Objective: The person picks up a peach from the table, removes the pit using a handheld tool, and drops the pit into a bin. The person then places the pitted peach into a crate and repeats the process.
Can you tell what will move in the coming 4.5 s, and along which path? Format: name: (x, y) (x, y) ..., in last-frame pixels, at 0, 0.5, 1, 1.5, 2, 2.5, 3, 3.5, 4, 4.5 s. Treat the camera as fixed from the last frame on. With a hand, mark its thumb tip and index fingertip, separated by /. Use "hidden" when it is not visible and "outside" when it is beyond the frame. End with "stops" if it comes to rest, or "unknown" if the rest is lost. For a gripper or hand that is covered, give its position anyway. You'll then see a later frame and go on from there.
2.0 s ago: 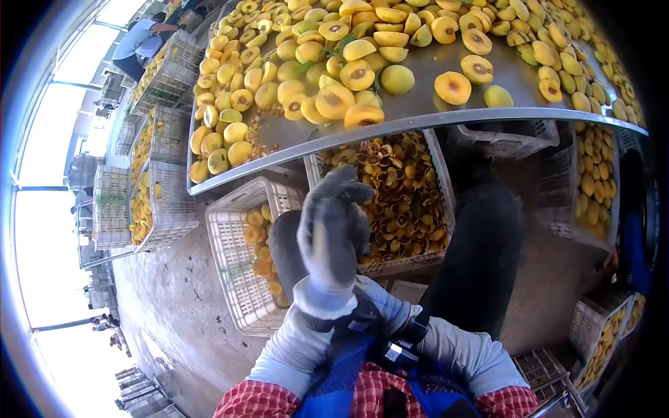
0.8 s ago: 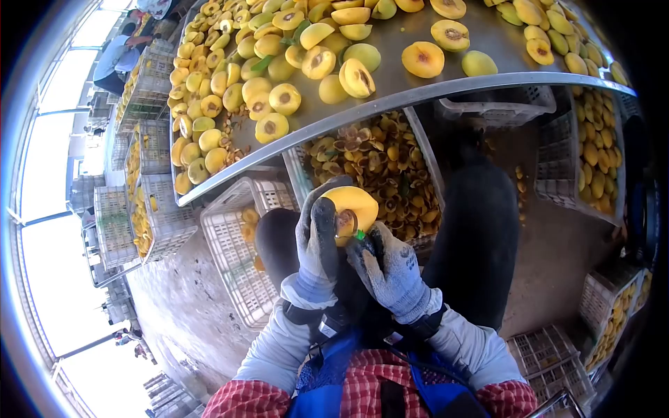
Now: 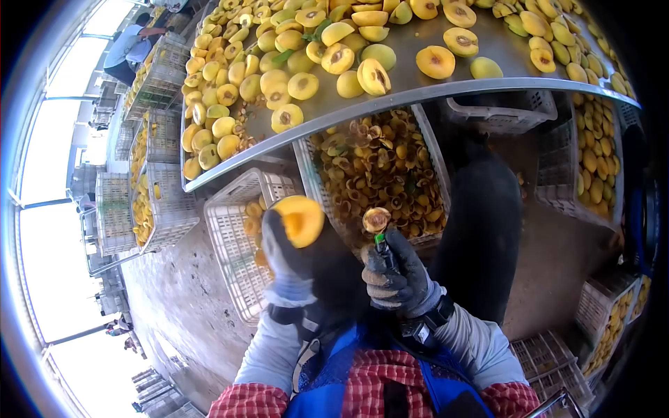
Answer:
green-collared pitting tool: (380, 241) (373, 216) (372, 200) (376, 227) (383, 238) (384, 236) (379, 201) (369, 201) (371, 224) (381, 231)
yellow peach half: (287, 118) (294, 112) (362, 176) (363, 204) (379, 217) (279, 217) hidden hidden hidden hidden
yellow peach half: (303, 86) (303, 86) (303, 86) (303, 86) (303, 86) (303, 86) (292, 69) (366, 160) (380, 200) (246, 206)
peach pit: hidden hidden (361, 184) (368, 211) (382, 225) (384, 215) hidden hidden hidden hidden
left hand: (280, 221)/(286, 206) (299, 115)/(282, 103) (350, 163)/(355, 152) (357, 195)/(356, 178) (367, 209)/(367, 188) (269, 211)/(268, 197) (294, 87)/(283, 61) (347, 159)/(358, 151) (362, 181)/(379, 174) (236, 205)/(223, 195)
right hand: (392, 232)/(375, 264) (385, 208)/(367, 237) (374, 218)/(376, 206) (375, 249)/(374, 221) (380, 257)/(375, 242) (397, 226)/(381, 260) (388, 200)/(369, 227) (367, 213)/(371, 202) (372, 236)/(359, 250) (392, 222)/(380, 254)

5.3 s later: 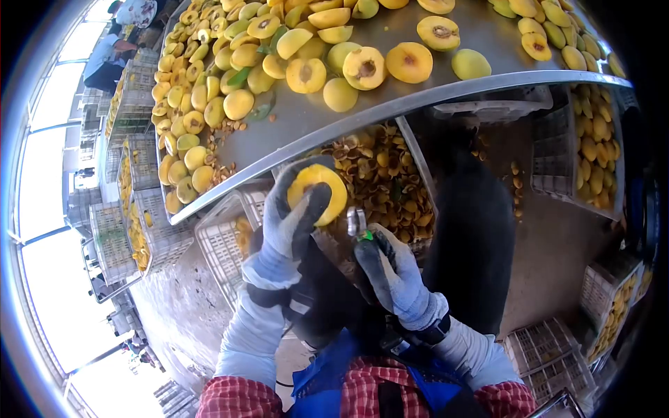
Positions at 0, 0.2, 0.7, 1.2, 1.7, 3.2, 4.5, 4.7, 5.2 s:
green-collared pitting tool: (365, 235) (357, 257) (365, 281) (368, 282) (362, 292) (359, 237) (370, 305) (369, 288) (369, 242)
yellow peach half: (317, 194) (344, 239) (356, 275) (359, 269) (356, 276) hidden hidden hidden hidden
yellow peach half: (238, 103) (238, 103) (238, 103) (238, 103) (238, 103) (251, 119) (351, 275) (240, 263) hidden
peach pit: hidden hidden hidden hidden hidden hidden (365, 285) (380, 249) hidden
left hand: (323, 190)/(319, 162) (313, 228)/(338, 206) (341, 261)/(356, 249) (344, 267)/(353, 249) (354, 279)/(368, 250) (262, 125)/(259, 108) (333, 262)/(369, 237) (248, 264)/(221, 247) (381, 82)/(367, 45)
right hand: (364, 246)/(362, 248) (359, 274)/(362, 260) (360, 296)/(352, 285) (363, 300)/(355, 280) (370, 297)/(349, 318) (356, 247)/(350, 256) (384, 286)/(366, 331) (383, 273)/(372, 315) (374, 244)/(358, 274)

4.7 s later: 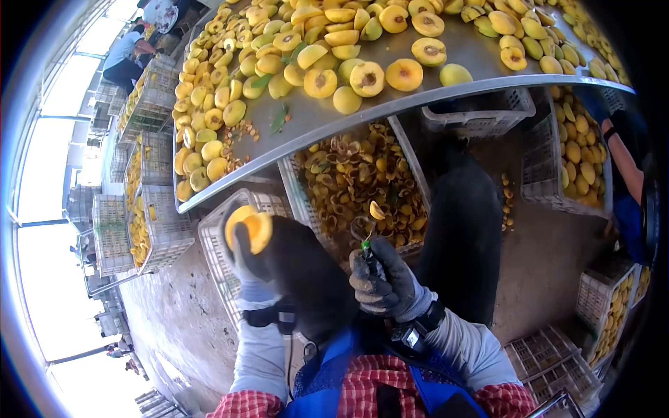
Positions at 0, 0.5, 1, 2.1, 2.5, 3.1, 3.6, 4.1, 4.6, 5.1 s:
green-collared pitting tool: (367, 247) (367, 211) (401, 190) (392, 226) (360, 264) (373, 259) (381, 255) (383, 253) (386, 254) (378, 264)
large yellow peach half: (367, 78) (374, 75) (334, 104) (351, 224) (356, 231) (350, 240) (362, 235) (364, 235) (380, 232) (379, 237)
left hand: (257, 228)/(234, 213) (380, 87)/(370, 59) (346, 97)/(329, 75) (352, 213)/(350, 197) (343, 224)/(349, 208) (332, 237)/(335, 216) (354, 230)/(347, 209) (362, 232)/(354, 209) (384, 223)/(386, 210) (372, 226)/(388, 220)
right hand: (379, 235)/(369, 271) (372, 210)/(357, 242) (394, 197)/(380, 204) (381, 238)/(388, 219) (360, 271)/(367, 249) (367, 274)/(370, 259) (379, 270)/(378, 249) (382, 270)/(379, 250) (393, 250)/(376, 284) (389, 254)/(374, 285)

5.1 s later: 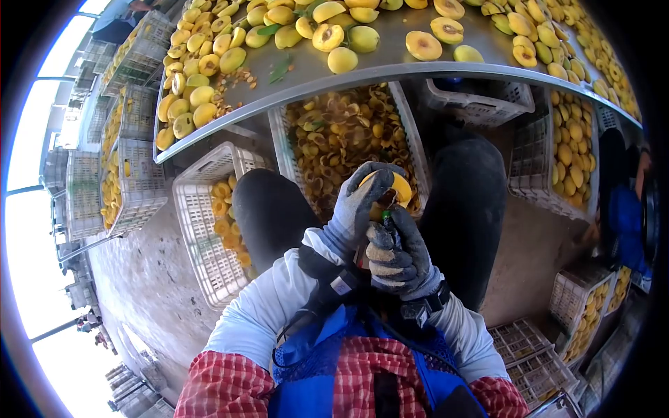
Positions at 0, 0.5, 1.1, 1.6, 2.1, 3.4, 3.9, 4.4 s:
green-collared pitting tool: (387, 217) (374, 222) (374, 210) (393, 173) (396, 170) (410, 186) (392, 194) (427, 195)
yellow peach half with leafy stem: (342, 60) (342, 60) (342, 60) (347, 55) (377, 152) (403, 170) (386, 182) (382, 201)
peach pit: hidden hidden hidden hidden (388, 149) (413, 171) (438, 174) (460, 178)
green leaf sprig: hidden hidden hidden hidden (413, 132) (411, 123) (371, 149) hidden
left hand: (385, 174)/(398, 173) (369, 177)/(381, 170) (215, 178)/(200, 173) (358, 67)/(336, 34) (358, 116)/(374, 126) (397, 155)/(402, 137) (389, 163)/(393, 153) (360, 170)/(382, 172)
right hand: (397, 209)/(384, 238) (387, 212)/(369, 246) (387, 201)/(369, 237) (399, 172)/(380, 199) (395, 186)/(396, 171) (409, 198)/(387, 201) (405, 192)/(381, 224) (435, 189)/(421, 225)

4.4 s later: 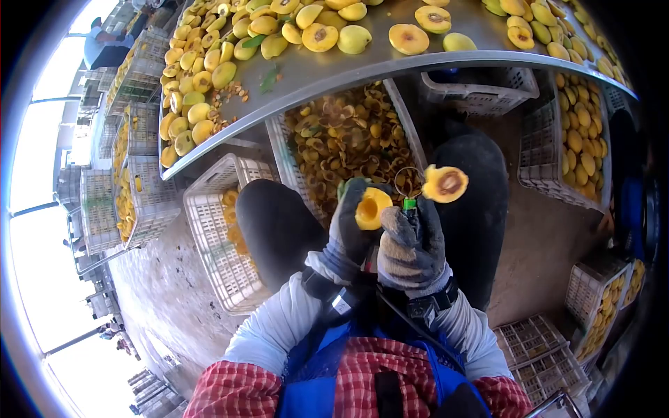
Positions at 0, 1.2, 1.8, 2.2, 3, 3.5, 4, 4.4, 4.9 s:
green-collared pitting tool: (410, 205) (373, 200) (381, 171) (382, 168) (391, 159) (359, 204) (360, 212) (357, 233) (345, 207)
yellow peach half with leafy stem: (372, 209) (245, 218) hidden hidden hidden hidden hidden hidden hidden
yellow peach half: (320, 37) (320, 37) (323, 36) (319, 46) (352, 184) (345, 186) (348, 197) (357, 201) hidden
left hand: (346, 180)/(369, 180) (236, 209)/(235, 202) (335, 35)/(315, 23) (327, 49)/(310, 27) (356, 179)/(347, 137) (319, 175)/(333, 165) (339, 174)/(358, 166) (350, 181)/(363, 171) (212, 207)/(188, 201)
right hand: (420, 196)/(402, 238) (360, 223)/(351, 218) (367, 185)/(366, 182) (373, 183)/(368, 169) (372, 178)/(368, 162) (352, 221)/(362, 209) (356, 223)/(349, 221) (368, 222)/(355, 260) (354, 202)/(339, 237)

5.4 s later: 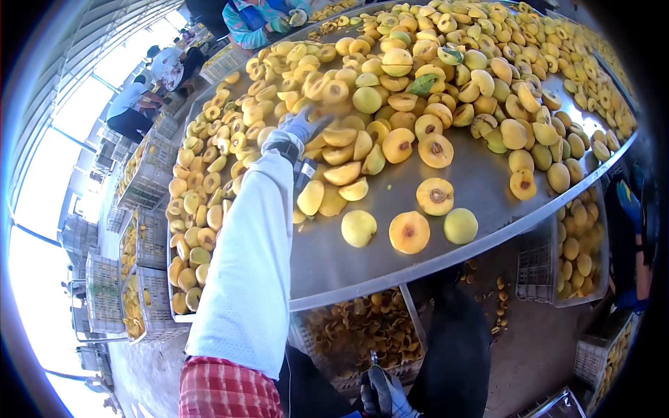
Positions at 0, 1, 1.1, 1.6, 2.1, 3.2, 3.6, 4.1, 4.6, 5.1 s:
green-collared pitting tool: (375, 365) (356, 403) (355, 404) outside (353, 413) (354, 398) (356, 411) outside outside outside
yellow peach half: hidden (345, 394) (344, 398) (342, 413) (240, 390) hidden hidden hidden hidden hidden
yellow peach half: hidden (281, 284) (281, 284) (281, 284) (281, 284) (341, 389) (338, 404) (354, 405) (340, 403) (335, 408)
left hand: (331, 121)/(311, 108) (332, 387)/(341, 372) (330, 393)/(339, 378) (335, 407)/(339, 390) (235, 387)/(226, 374) (324, 383)/(342, 366) (325, 402)/(333, 384) (343, 401)/(354, 388) (338, 404)/(341, 388) (323, 406)/(336, 400)
right hand: (362, 390)/(366, 367) (351, 414)/(358, 404) (350, 416)/(359, 407) outside (365, 404)/outside (351, 410)/(352, 399) outside/(352, 411) outside (349, 415)/outside outside

